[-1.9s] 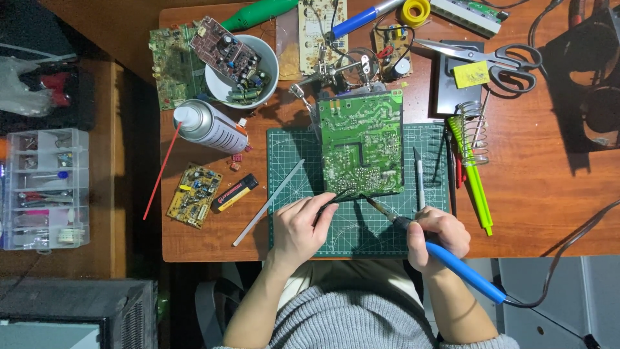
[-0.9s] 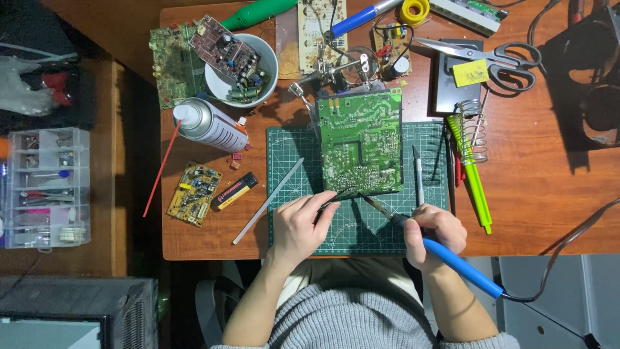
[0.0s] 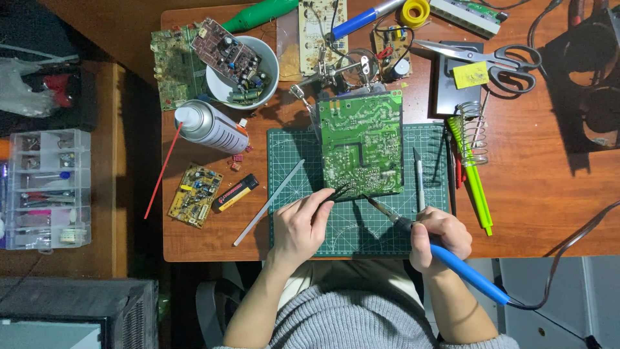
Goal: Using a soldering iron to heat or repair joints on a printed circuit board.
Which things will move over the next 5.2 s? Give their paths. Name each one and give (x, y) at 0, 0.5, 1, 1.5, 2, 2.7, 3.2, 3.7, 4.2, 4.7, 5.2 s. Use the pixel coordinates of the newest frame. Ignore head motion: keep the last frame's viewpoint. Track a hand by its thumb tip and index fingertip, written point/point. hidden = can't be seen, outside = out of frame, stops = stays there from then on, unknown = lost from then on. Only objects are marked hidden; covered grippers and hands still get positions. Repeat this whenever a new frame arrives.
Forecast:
right hand: (419, 223)/(417, 234) (420, 226)/(418, 237) (418, 227)/(420, 241) (416, 224)/(416, 239) (414, 224)/(414, 236) (411, 223)/(411, 234) (416, 228)/(413, 239) (408, 229)/(406, 240) (410, 224)/(409, 234) stops

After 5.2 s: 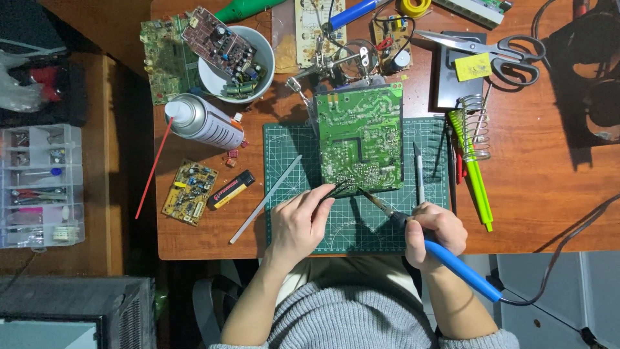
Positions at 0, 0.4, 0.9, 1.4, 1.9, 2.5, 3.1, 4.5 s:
right hand: (409, 220)/(408, 227) (412, 222)/(410, 228) (413, 221)/(411, 228) (413, 222)/(411, 227) (412, 222)/(411, 228) (412, 220)/(410, 228) (422, 220)/(419, 229) (417, 219)/(416, 230)

